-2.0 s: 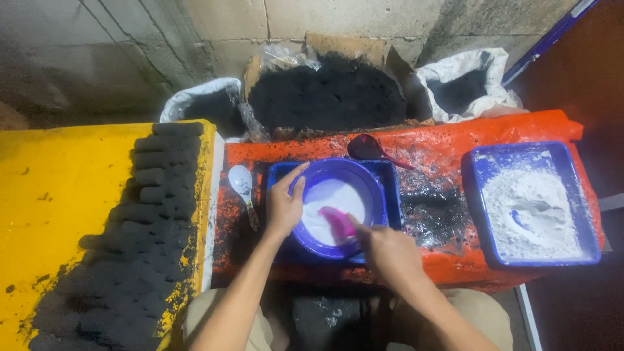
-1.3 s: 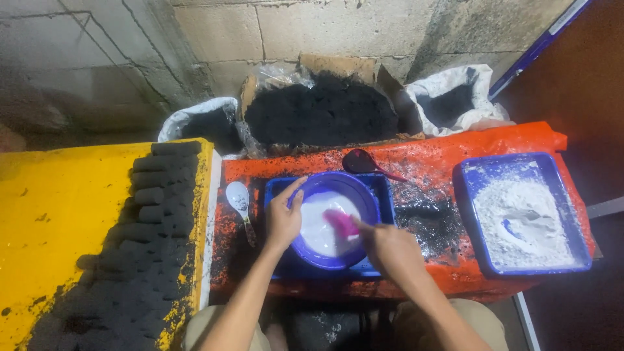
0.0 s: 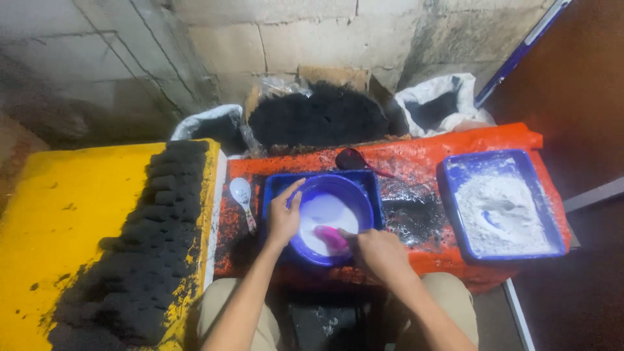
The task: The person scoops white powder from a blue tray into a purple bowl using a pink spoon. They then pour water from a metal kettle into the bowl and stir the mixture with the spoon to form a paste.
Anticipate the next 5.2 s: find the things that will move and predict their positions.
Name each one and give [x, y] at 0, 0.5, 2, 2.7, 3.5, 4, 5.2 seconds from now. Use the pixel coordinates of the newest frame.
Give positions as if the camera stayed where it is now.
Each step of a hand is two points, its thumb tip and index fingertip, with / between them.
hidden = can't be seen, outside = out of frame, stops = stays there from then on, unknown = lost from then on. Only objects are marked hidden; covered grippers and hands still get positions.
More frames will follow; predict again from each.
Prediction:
pink plastic spoon: [338, 241] [322, 232] [319, 221] [314, 220] [313, 227] [328, 211] [342, 227]
round purple bowl: [330, 219] [327, 237] [320, 220] stops
left hand: [297, 193]/[305, 178] [293, 214]/[297, 200] [290, 201]/[293, 189] stops
right hand: [359, 242]/[358, 251] [347, 244]/[347, 250] [336, 230]/[334, 231] [329, 232]/[330, 231] [329, 237]/[328, 237] [342, 224]/[338, 216] [355, 240]/[348, 231]

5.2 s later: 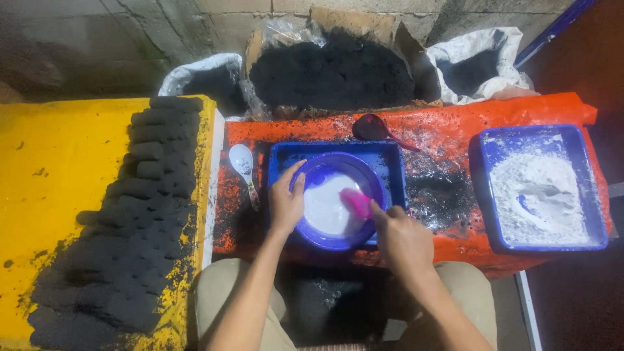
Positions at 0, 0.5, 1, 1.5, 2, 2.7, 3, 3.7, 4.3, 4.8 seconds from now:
pink plastic spoon: [364, 208] [328, 205] [356, 217] [350, 188] [332, 226] [350, 189] [330, 220] [351, 188] [372, 205] [340, 224]
right hand: [379, 224]/[371, 212] [341, 219]/[335, 204] [371, 232]/[366, 223] [364, 210]/[361, 202] [350, 242]/[346, 239] [365, 211]/[360, 209] [348, 236]/[344, 234] [367, 210]/[358, 192] [385, 226]/[388, 220] [358, 239]/[354, 234]

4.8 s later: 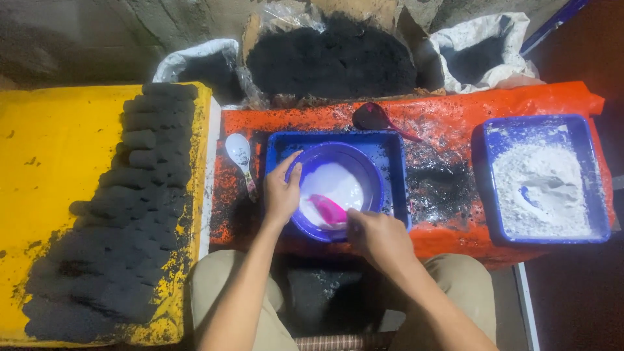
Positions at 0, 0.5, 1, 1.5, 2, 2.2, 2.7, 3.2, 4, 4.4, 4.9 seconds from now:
pink plastic spoon: [337, 215] [351, 185] [368, 200] [339, 213] [357, 187] [337, 208] [370, 183] [369, 208] [368, 196] [365, 191] [366, 187]
right hand: [356, 231]/[352, 226] [367, 207]/[363, 200] [382, 221]/[381, 215] [358, 228]/[354, 225] [371, 205]/[368, 197] [359, 218]/[355, 219] [384, 202]/[383, 197] [385, 220]/[381, 216] [387, 217]/[383, 211] [384, 213]/[382, 212] [384, 207]/[383, 210]

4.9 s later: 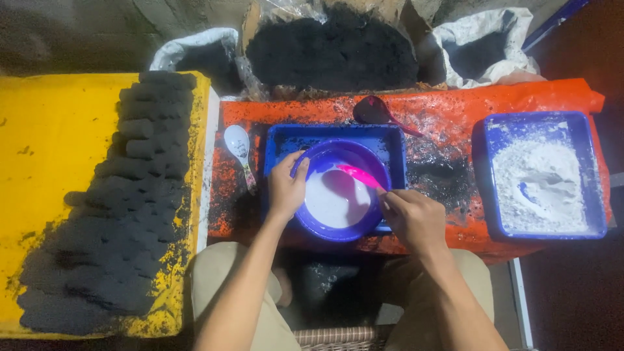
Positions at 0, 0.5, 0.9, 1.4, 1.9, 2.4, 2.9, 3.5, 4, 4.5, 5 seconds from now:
pink plastic spoon: [369, 181] [373, 180] [419, 163] [605, 184] [567, 190] [565, 196] [568, 195] [470, 176] [366, 205] [360, 201] [369, 193]
right hand: [386, 202]/[385, 205] [389, 200]/[387, 203] [435, 188]/[435, 181] [609, 199]/[610, 197] [577, 201]/[579, 198] [572, 207]/[576, 206] [572, 204]/[574, 208] [476, 188]/[476, 193] [385, 228]/[383, 224] [380, 226]/[380, 225] [386, 215]/[382, 211]

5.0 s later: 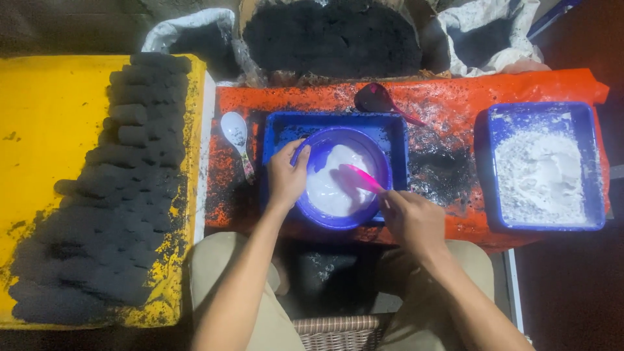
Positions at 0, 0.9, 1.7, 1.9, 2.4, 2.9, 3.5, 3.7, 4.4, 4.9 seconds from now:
pink plastic spoon: [371, 183] [351, 200] [377, 180] [359, 189] [352, 200] [365, 179] [366, 190] [352, 174] [356, 173] [366, 181]
right hand: [387, 206]/[383, 201] [368, 223]/[369, 221] [390, 209]/[391, 206] [374, 216]/[374, 212] [370, 221]/[370, 219] [377, 198]/[370, 188] [379, 218]/[370, 195] [366, 205]/[357, 191] [366, 205]/[361, 197] [380, 209]/[372, 189]

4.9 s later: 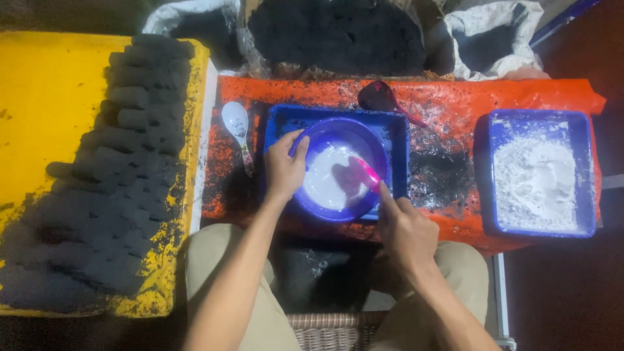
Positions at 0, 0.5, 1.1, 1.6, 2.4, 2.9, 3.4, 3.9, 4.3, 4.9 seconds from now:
pink plastic spoon: [371, 176] [330, 189] [338, 184] [360, 162] [354, 166] [340, 198] [344, 169] [362, 175] [324, 194] [341, 168]
right hand: [383, 205]/[376, 185] [349, 216]/[340, 200] [354, 215]/[348, 196] [371, 190]/[364, 169] [364, 193]/[356, 173] [358, 224]/[350, 207] [357, 207]/[356, 200] [375, 204]/[367, 181] [344, 224]/[335, 200] [355, 197]/[347, 184]

